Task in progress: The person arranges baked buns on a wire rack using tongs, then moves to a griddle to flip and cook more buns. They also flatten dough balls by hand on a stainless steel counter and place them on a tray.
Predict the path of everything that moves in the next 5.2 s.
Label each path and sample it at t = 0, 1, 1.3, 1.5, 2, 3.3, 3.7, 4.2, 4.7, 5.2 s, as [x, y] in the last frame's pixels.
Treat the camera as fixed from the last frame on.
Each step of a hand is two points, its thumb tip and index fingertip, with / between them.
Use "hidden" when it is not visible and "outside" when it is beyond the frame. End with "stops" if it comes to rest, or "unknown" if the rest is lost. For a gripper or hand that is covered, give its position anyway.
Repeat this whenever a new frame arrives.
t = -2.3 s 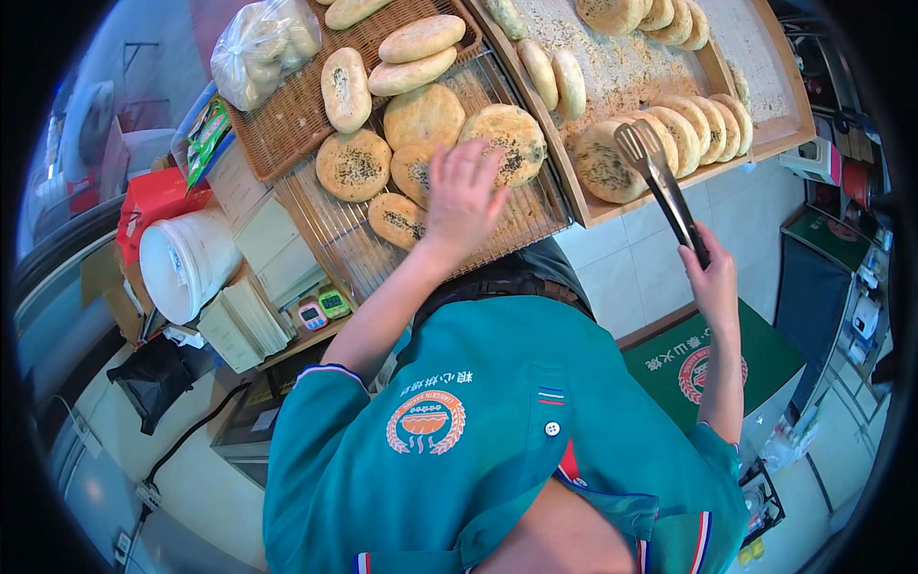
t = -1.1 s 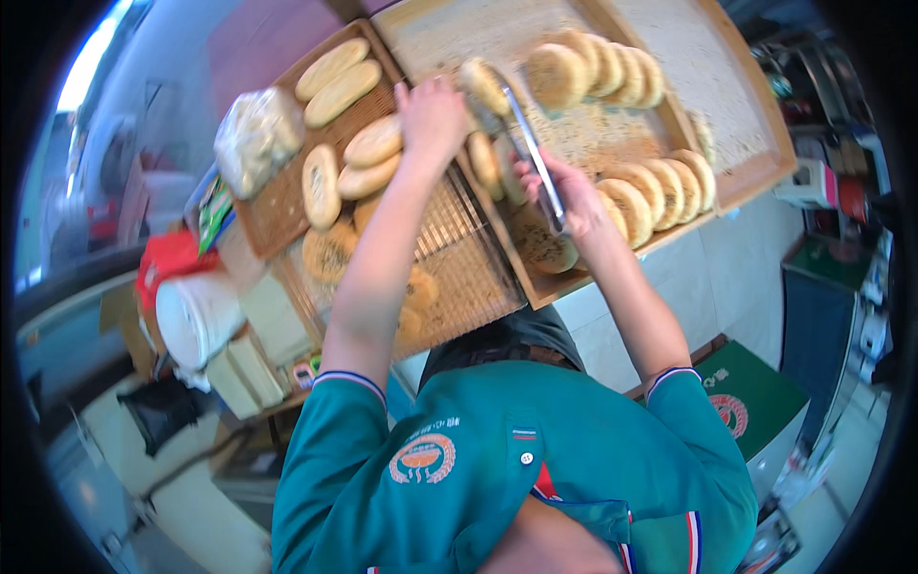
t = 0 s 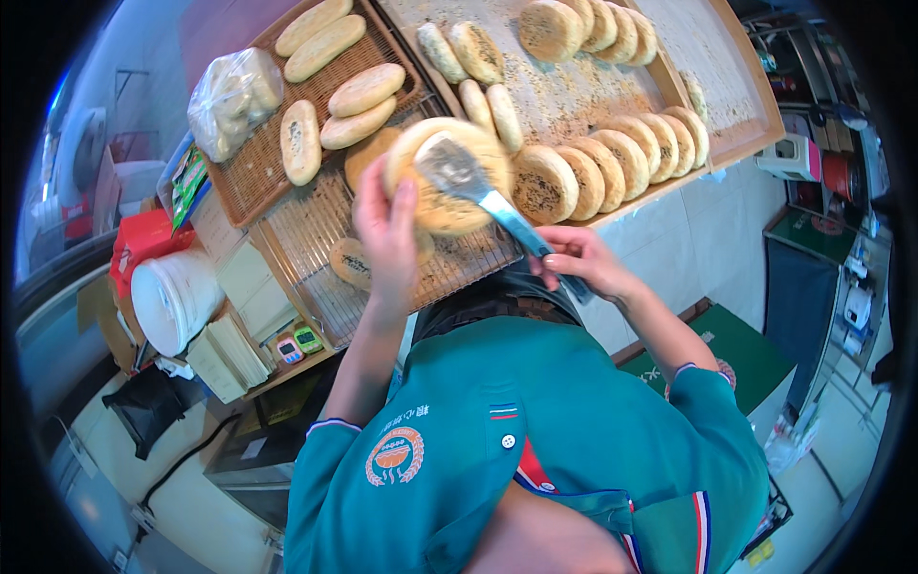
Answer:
metal tongs: [505, 215] [688, 169] [714, 144] [684, 104] [720, 114] [729, 120] [739, 111] [672, 83] [539, 188] [467, 253]
round seeded bun: [478, 52] [478, 52] [478, 52] [478, 52] [478, 52] [607, 56] [632, 82] [627, 70] stops
round seeded bun: [446, 175] [674, 106] [699, 85] [677, 66] [661, 68] stops
pale round bun: [440, 52] [440, 52] [440, 52] [440, 52] [440, 52] [623, 40] [655, 78] [645, 66] stops
round seeded bun: [694, 95] [694, 95] [694, 95] [694, 95] hidden [717, 93] [708, 93] [592, 83] stops
oval seeded bun: [405, 241] [405, 241] [405, 241] [405, 241] [405, 241] [405, 241] [405, 241] [405, 241] [405, 241] [390, 223]
left hand: [406, 177]/[400, 150] [595, 89]/[614, 68] [610, 51]/[645, 43] [607, 31]/[626, 5] [600, 29]/outside [584, 65]/[628, 18] [617, 59]/[667, 53] [525, 93]/[533, 60] [338, 249]/[313, 232] [382, 263]/[328, 249]
right hand: [548, 261]/[525, 241] [694, 210]/[701, 189] [718, 175]/[725, 159] [706, 148]/[711, 132] [732, 159]/[738, 147] [742, 156]/[747, 145] [776, 165]/[777, 140] [720, 99]/[691, 70] [595, 243]/[594, 205] [497, 282]/[486, 264]

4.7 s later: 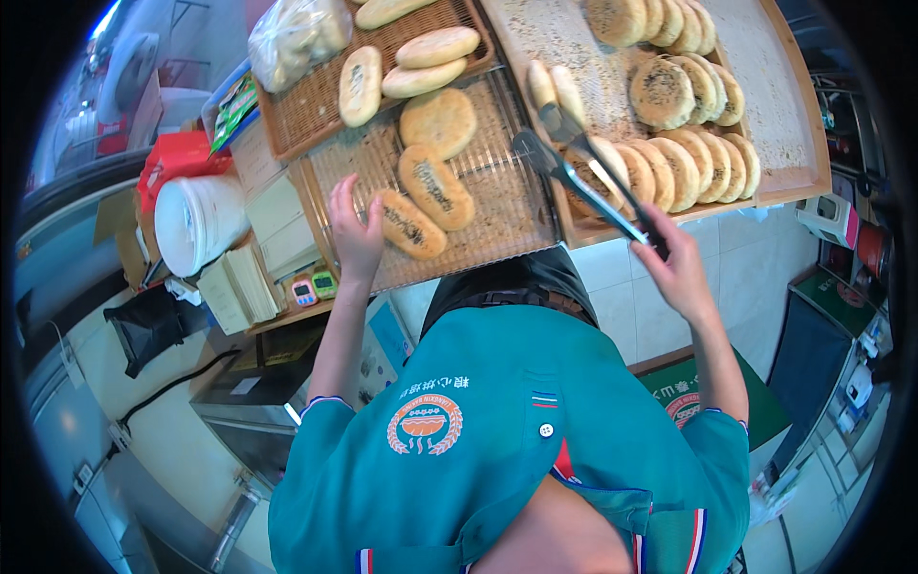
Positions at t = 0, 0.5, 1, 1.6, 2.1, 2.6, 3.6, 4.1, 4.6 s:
metal tongs: [591, 179] [505, 229] [430, 209] [418, 66] [465, 93] [398, 72] [478, 164] [603, 101] [602, 134]
oval seeded bun: [407, 225] [405, 214] [382, 217] [329, 174] [292, 131] [284, 116] [284, 118] [303, 112] [303, 116]
oval seeded bun: [436, 187] [436, 183] [370, 161] [371, 23] outside stops
pale oval seeded bun: [360, 86] [360, 86] [360, 86] [360, 86] [360, 86] [344, 87] [299, 121] [279, 149] [279, 149]
left hand: [377, 198]/[355, 176] [417, 222]/[366, 197] [366, 192]/[341, 166] [319, 185]/[334, 168] [292, 137]/[271, 138] [288, 127]/[260, 130] [292, 143]/[258, 119] [359, 119]/[340, 111] [446, 128]/[418, 128]
right hand: [636, 246]/[642, 208] [530, 264]/[522, 244] [459, 243]/[453, 222] [436, 79]/[434, 87] [495, 111]/[492, 106] [402, 77]/[417, 82] [520, 206]/[513, 182] [640, 156]/[638, 136] [636, 184]/[656, 155]

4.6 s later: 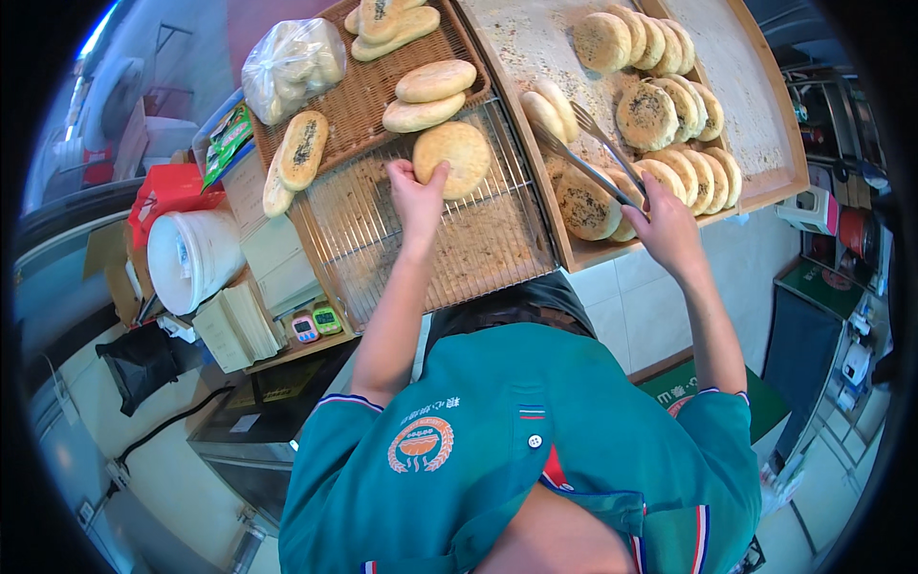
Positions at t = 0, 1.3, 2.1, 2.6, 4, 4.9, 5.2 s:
metal tongs: [594, 161] [394, 99] [393, 296] [415, 420] [447, 488] [465, 482] [454, 484]
plain round bun: [450, 159] [423, 62] [423, 62] hidden hidden hidden hidden
pair of pale buns: [549, 113] [337, 119] [352, 132] hidden hidden hidden hidden
oven rack with wooden handle: hidden hidden hidden [421, 518] [420, 517] [466, 485] [472, 475]
left hand: [444, 161]/[416, 161] [340, 167]/[323, 161] [368, 354]/[355, 374] [488, 448]/[477, 448] [428, 487]/[433, 484] [537, 464]/[543, 463] [546, 455]/[553, 455]
right hand: [628, 207]/[645, 177] [455, 97]/[419, 70] [459, 316]/[444, 280] [455, 422]/[429, 407] [458, 491]/[450, 483] [472, 483]/[474, 476] [460, 483]/[463, 477]

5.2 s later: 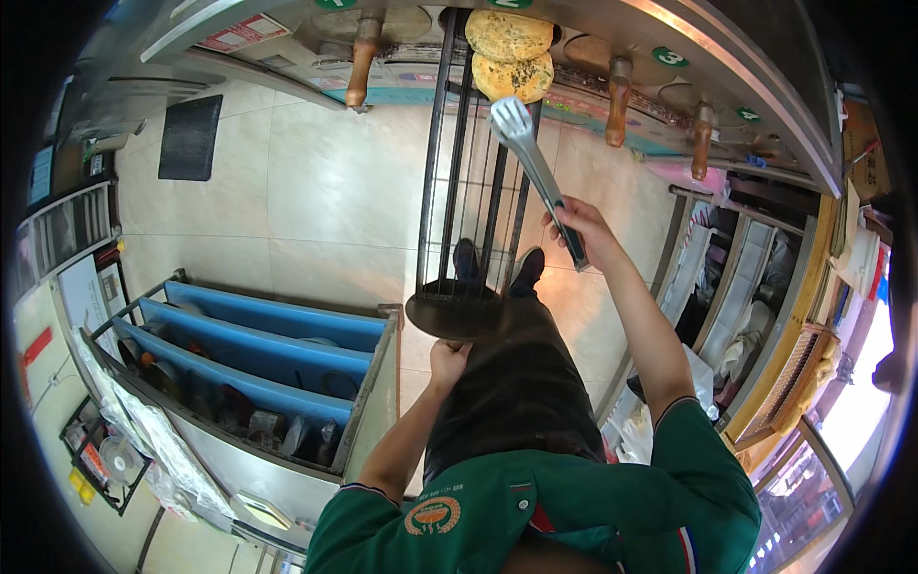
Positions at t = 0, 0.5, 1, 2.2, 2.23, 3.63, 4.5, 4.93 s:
metal tongs: [539, 178] [545, 187] [746, 341] [749, 330] [759, 348] [659, 261] [641, 321] [644, 241]
oven rack with wooden handle: [473, 187] [478, 193] [476, 183] [469, 168] [474, 168] [489, 79] [496, 50] [496, 50]
oven rack with wooden handle: [618, 93] [618, 93] [618, 93] [618, 93] [618, 93] [618, 93] [625, 97] [591, 176]
round sesame bun: [512, 76] [514, 115] [786, 318] [775, 418] stops
round sesame bun: [509, 32] [509, 32] [509, 32] [776, 293] [789, 315] [800, 365] stops
round sesame bun: hidden hidden hidden [480, 15] [480, 15] [666, 218] [777, 404] [777, 404]
left hand: [470, 338]/[467, 349] [473, 332]/[468, 344] [450, 324]/[444, 339] [443, 316]/[433, 332] [443, 314]/[432, 330] [457, 168]/[451, 179] [590, 130]/[580, 141] [564, 310]/[556, 323]
right hand: [559, 209]/[548, 210] [559, 214]/[552, 220] [730, 350]/[724, 344] [716, 337]/[729, 329] [739, 356]/[752, 353] [660, 296]/[651, 286] [651, 357]/[647, 349] [659, 274]/[648, 266]

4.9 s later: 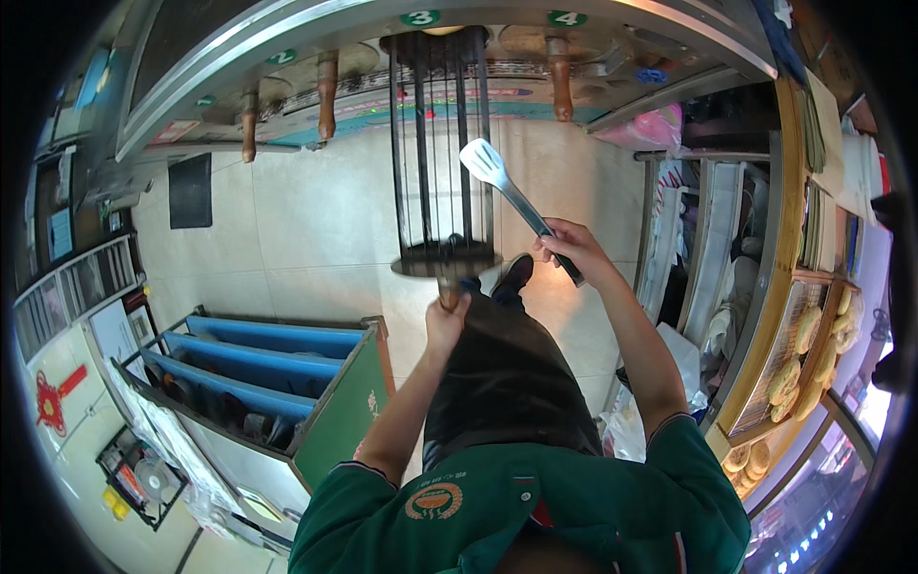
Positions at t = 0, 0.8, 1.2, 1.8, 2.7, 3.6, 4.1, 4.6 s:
metal tongs: [519, 207] [486, 173] [637, 241] [754, 370] [774, 385] [759, 451] [708, 273] [613, 208]
oven rack with wooden handle: [442, 158] [447, 198] [438, 130] [417, 64] [435, 73] stops
oven rack with wooden handle: [559, 75] [559, 75] [559, 75] [559, 75] [553, 62] [541, 57] [569, 91] [556, 160]
golden round bun: hidden [457, 111] [656, 173] [798, 345] [821, 338] [772, 436] hidden hidden
round sesame bun: hidden [489, 104] [650, 203] [773, 336] [800, 331] stops
left hand: [467, 296]/[462, 310] [467, 332]/[460, 349] [442, 224]/[436, 242] [426, 74]/[410, 83] [529, 67]/[519, 79] [518, 61]/[508, 71] [543, 127]/[538, 135] [562, 285]/[550, 292]
right hand: [544, 239]/[536, 234] [503, 208]/[497, 186] [640, 296]/[641, 261] [753, 378]/[744, 365] [771, 396]/[764, 382] [749, 459]/[743, 461] [709, 302]/[702, 288] [632, 228]/[628, 237]

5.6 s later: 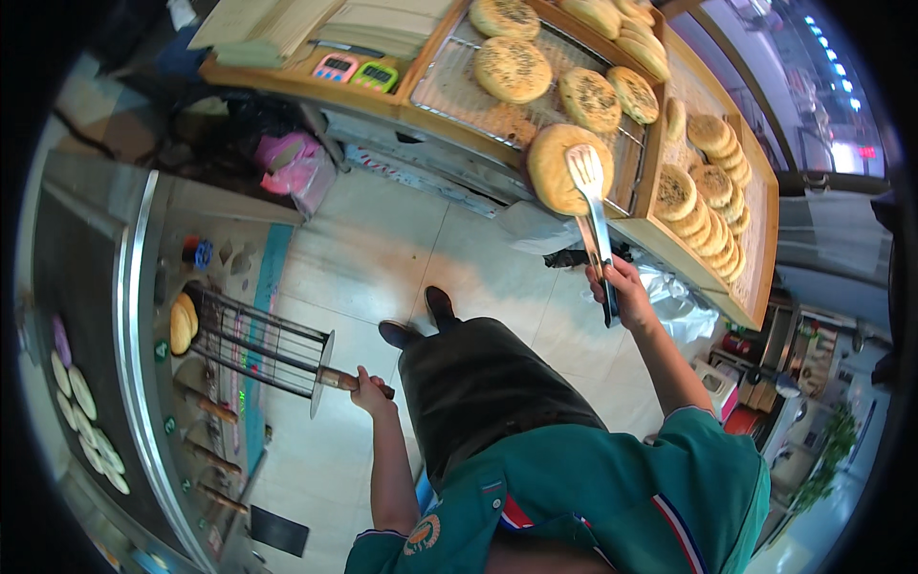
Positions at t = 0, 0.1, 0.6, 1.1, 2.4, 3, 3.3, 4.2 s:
metal tongs: [595, 232] [616, 242] [639, 255] [627, 189] [273, 335] [527, 190] [712, 197] [735, 194]
oven rack with wooden handle: [261, 344] [257, 345] [257, 345] [258, 346] [308, 343] [202, 325] stops
round sesame bun: [571, 168] [606, 176] [633, 140] [582, 130] [559, 131] stops
purple round bun: [529, 169] [564, 169] [615, 138] stops
pair of golden round buns: [182, 323] [182, 323] [182, 323] [182, 323] [234, 346] [471, 126] [716, 136] [701, 162]
left hand: [357, 365]/[366, 382] [355, 365]/[364, 383] [351, 365]/[360, 382] [348, 361]/[358, 379] [422, 363]/[430, 374] [230, 313]/[235, 327] [207, 309]/[218, 321] [344, 332]/[321, 324]
right hand: [605, 267]/[592, 270] [622, 266]/[606, 272] [647, 277]/[628, 278] [638, 218]/[648, 191] [294, 337]/[295, 336] [549, 247]/[532, 238] [710, 228]/[698, 228] [743, 229]/[744, 229]

